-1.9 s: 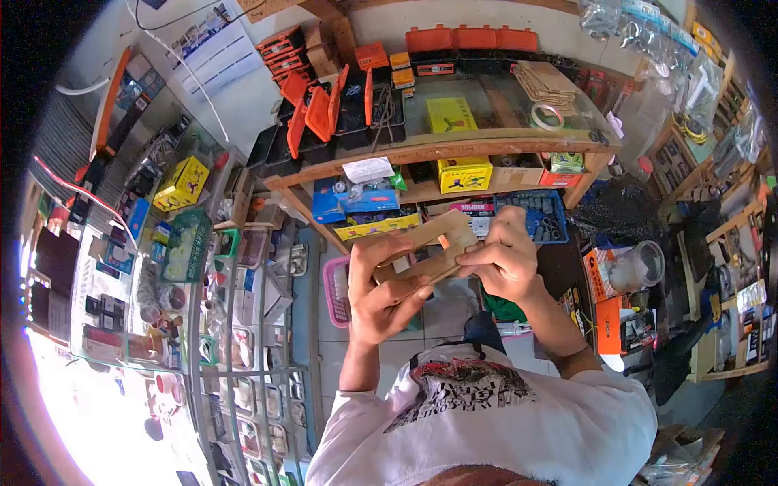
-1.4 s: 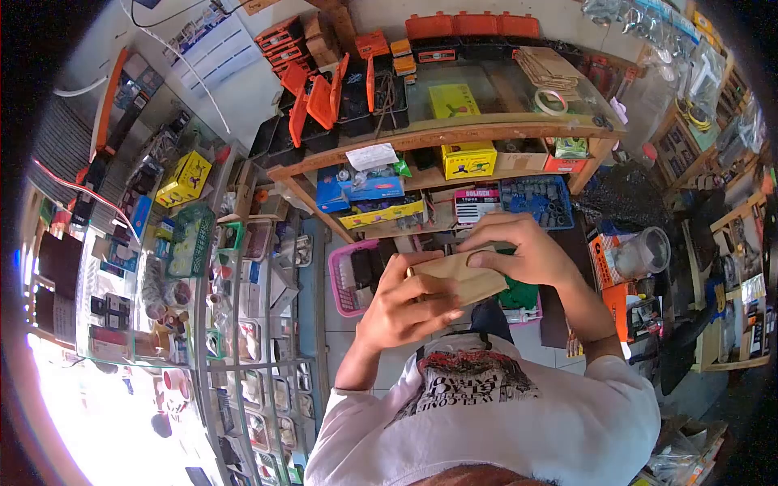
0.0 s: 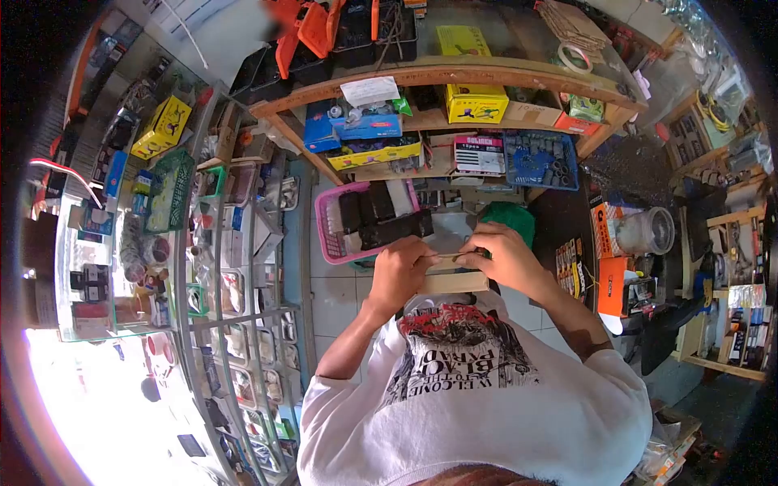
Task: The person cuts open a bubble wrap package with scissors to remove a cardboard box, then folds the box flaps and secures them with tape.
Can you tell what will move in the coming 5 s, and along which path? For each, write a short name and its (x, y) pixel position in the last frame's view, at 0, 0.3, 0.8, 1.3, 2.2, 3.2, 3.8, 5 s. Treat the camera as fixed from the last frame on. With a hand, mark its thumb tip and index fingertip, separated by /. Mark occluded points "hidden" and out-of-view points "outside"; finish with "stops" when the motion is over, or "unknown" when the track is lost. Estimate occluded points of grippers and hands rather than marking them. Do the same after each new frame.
small brown cardboard box: (452, 275) (456, 285) (457, 282) (458, 286) (460, 297) (475, 272) (486, 263) (487, 240)
left hand: (433, 258)/(432, 253) (440, 269)/(433, 265) (446, 264)/(436, 258) (452, 267)/(436, 261) (441, 320)/(438, 266) (469, 294)/(447, 223) (475, 280)/(465, 213) (478, 254)/(462, 200)
right hand: (464, 262)/(472, 255) (463, 267)/(474, 261) (464, 264)/(471, 258) (464, 267)/(469, 261) (472, 287)/(473, 278) (479, 251)/(474, 237) (498, 253)/(480, 230) (505, 219)/(498, 207)

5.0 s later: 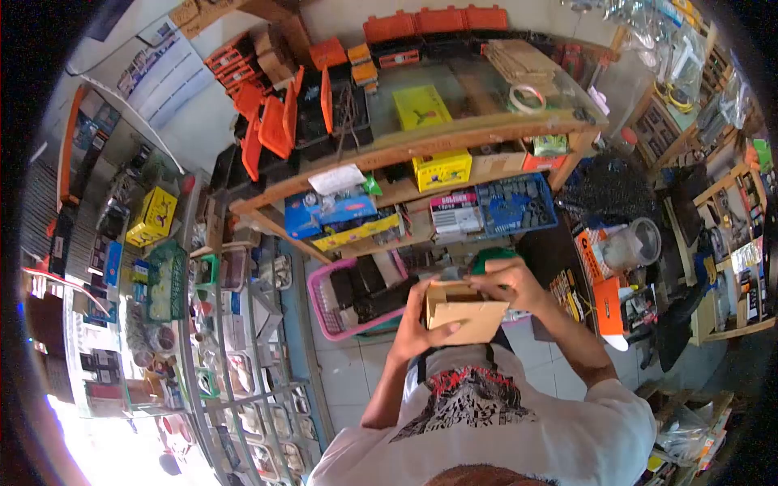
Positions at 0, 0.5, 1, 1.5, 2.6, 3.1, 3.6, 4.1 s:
small brown cardboard box: (464, 312) (454, 261) (439, 263) (440, 297) (431, 297) (434, 244) (466, 166) (440, 84)
left hand: (459, 326)/(436, 278) (450, 276)/(418, 236) (434, 270)/(415, 247) (433, 298)/(419, 281) (431, 322)/(408, 292) (440, 278)/(427, 254) (469, 195)/(457, 165) (433, 94)/(418, 73)
right hand: (479, 289)/(471, 279) (480, 262)/(474, 235) (450, 266)/(451, 245) (456, 292)/(458, 275) (487, 278)/(469, 257) (463, 216)/(456, 204) (495, 145)/(490, 149) (529, 109)/(532, 102)

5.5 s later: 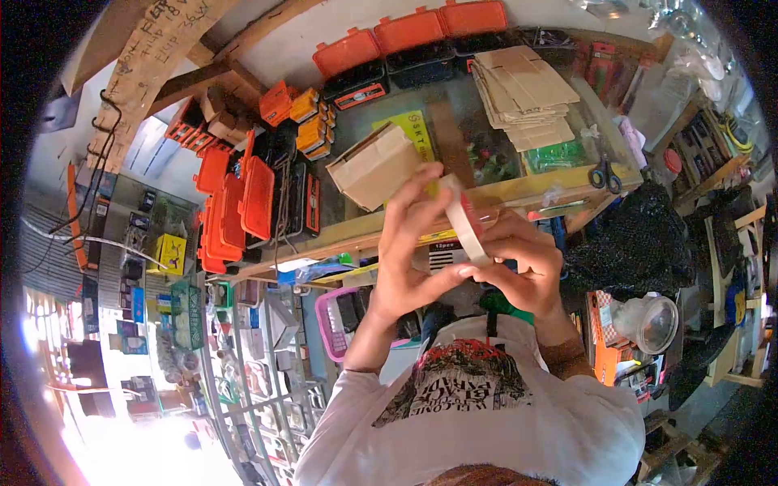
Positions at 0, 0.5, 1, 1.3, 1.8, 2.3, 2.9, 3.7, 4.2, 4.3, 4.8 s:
roll of clear tape: (463, 221) (457, 266) (447, 294) (450, 303) (442, 315) (432, 295) (437, 306) (481, 356) (491, 361) stops
black-handled scissors: (603, 170) (603, 170) (603, 170) (603, 170) (603, 170) (603, 170) (603, 170) (603, 170) (603, 170) (601, 173) (622, 164)
left hand: (478, 267)/(451, 190) (477, 311)/(436, 224) (444, 306)/(413, 271) (439, 313)/(423, 289) (428, 317)/(424, 303) (408, 288)/(396, 269) (427, 288)/(431, 282) (483, 330)/(476, 317) (491, 328)/(490, 323) (492, 331)/(488, 325) (493, 337)/(494, 332)
right hand: (468, 277)/(473, 254) (470, 314)/(471, 285) (455, 329)/(470, 312) (454, 322)/(487, 319) (455, 340)/(468, 321) (465, 305)/(478, 291) (461, 278)/(470, 277) (493, 317)/(498, 311) (601, 192)/(616, 181) (608, 178)/(618, 170) (616, 180)/(628, 156)

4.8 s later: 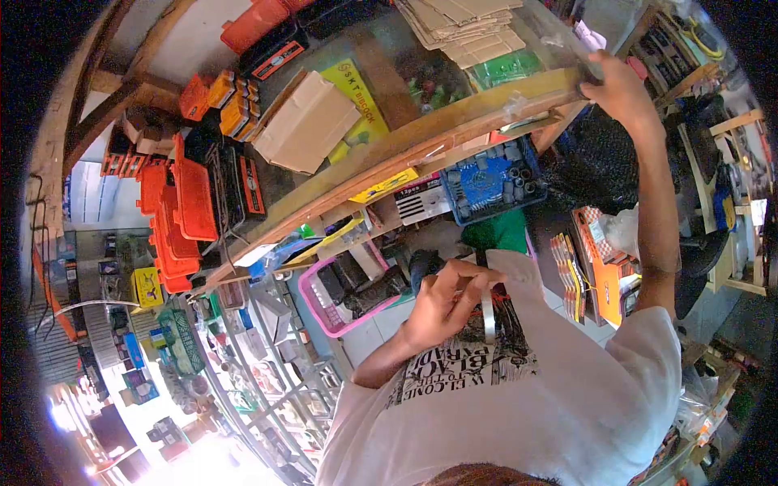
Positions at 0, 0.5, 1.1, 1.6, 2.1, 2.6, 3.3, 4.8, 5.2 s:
roll of clear tape: (486, 313) (495, 311) (493, 316) (480, 318) (492, 322) (489, 318) (485, 308) (446, 149) (435, 89)
black-handled scissors: (586, 66) (613, 65) (584, 30) (568, 166) (545, 301) (534, 292) (576, 151) (565, 70) (565, 70)
strip of clear tape: hidden hidden hidden hidden hidden hidden hidden (367, 155) (397, 122)
left hand: (480, 282)/(480, 275) (493, 280)/(497, 272) (488, 284)/(492, 277) (471, 278)/(469, 276) (492, 277)/(490, 273) (494, 295)/(489, 271) (485, 283)/(468, 255) (382, 156)/(335, 173) (396, 151)/(365, 130)
right hand: (584, 83)/(591, 57) (626, 86)/(622, 54) (603, 47)/(588, 11) (583, 200)/(562, 149) (573, 320)/(554, 296) (567, 303)/(549, 295) (585, 171)/(596, 138) (441, 190)/(449, 178) (441, 118)/(453, 110)

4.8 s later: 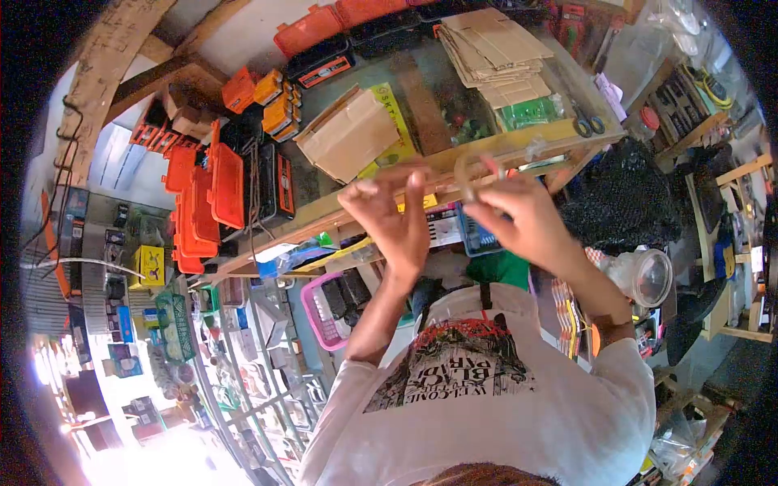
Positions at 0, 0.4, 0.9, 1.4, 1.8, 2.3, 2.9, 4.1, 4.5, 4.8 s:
roll of clear tape: (479, 176) (472, 124) stops
strip of clear tape: (411, 171) (435, 148) (414, 172) (421, 175) (404, 175) (411, 66) (367, 84) (342, 135) (345, 91) (348, 61)
left hand: (422, 175)/(381, 182) (431, 174)/(406, 151) (406, 207)/(391, 180) (414, 222)/(403, 181) (413, 216)/(396, 176) (379, 117)/(341, 84) (351, 145)/(354, 122) (312, 150)/(323, 143) (312, 143)/(301, 123) (313, 136)/(301, 114)
right hand: (469, 212)/(476, 203) (473, 151)/(483, 145) (472, 153)/(476, 142) (445, 180)/(439, 138) (431, 178)/(432, 142) (443, 74)/(443, 63) (384, 110)/(387, 84) (354, 135)/(335, 108) (353, 126)/(360, 88) (369, 100)/(371, 66)

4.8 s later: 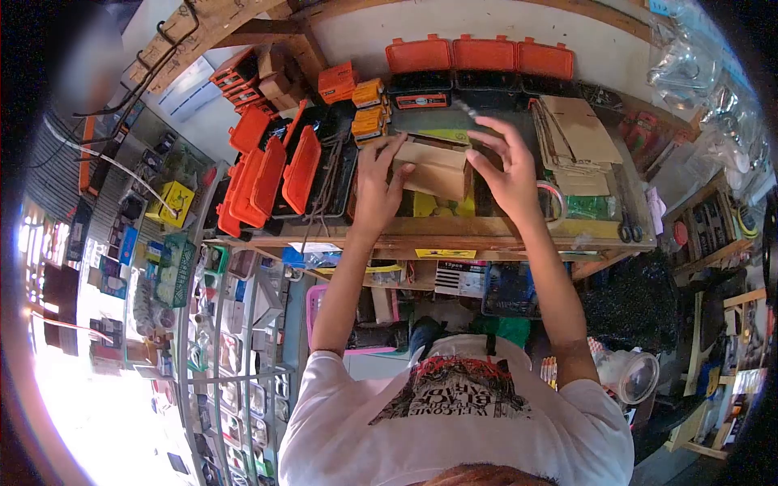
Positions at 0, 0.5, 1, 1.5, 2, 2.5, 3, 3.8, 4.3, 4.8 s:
small brown cardboard box: (432, 166) (434, 168) (444, 172) (445, 176) (440, 184) (440, 183) (438, 176) (432, 179) stops
strip of clear tape: (467, 109) (460, 108) (466, 114) (467, 110) (465, 131) (463, 142) (469, 148) (465, 155) hidden hidden
left hand: (408, 162)/(405, 137) (417, 162)/(415, 140) (444, 175)/(433, 159) (442, 171)/(432, 161) (438, 167)/(437, 155) (443, 184)/(448, 161) (458, 193)/(450, 168) (450, 205)/(450, 174) stops
right hand: (472, 152)/(483, 122) (468, 139)/(467, 105) (464, 169)/(478, 122) (470, 157)/(481, 121) (471, 153)/(473, 128) (466, 169)/(471, 138) (469, 171)/(476, 146) (469, 183)/(477, 158) (515, 205)/(491, 191) (508, 206)/(486, 193)

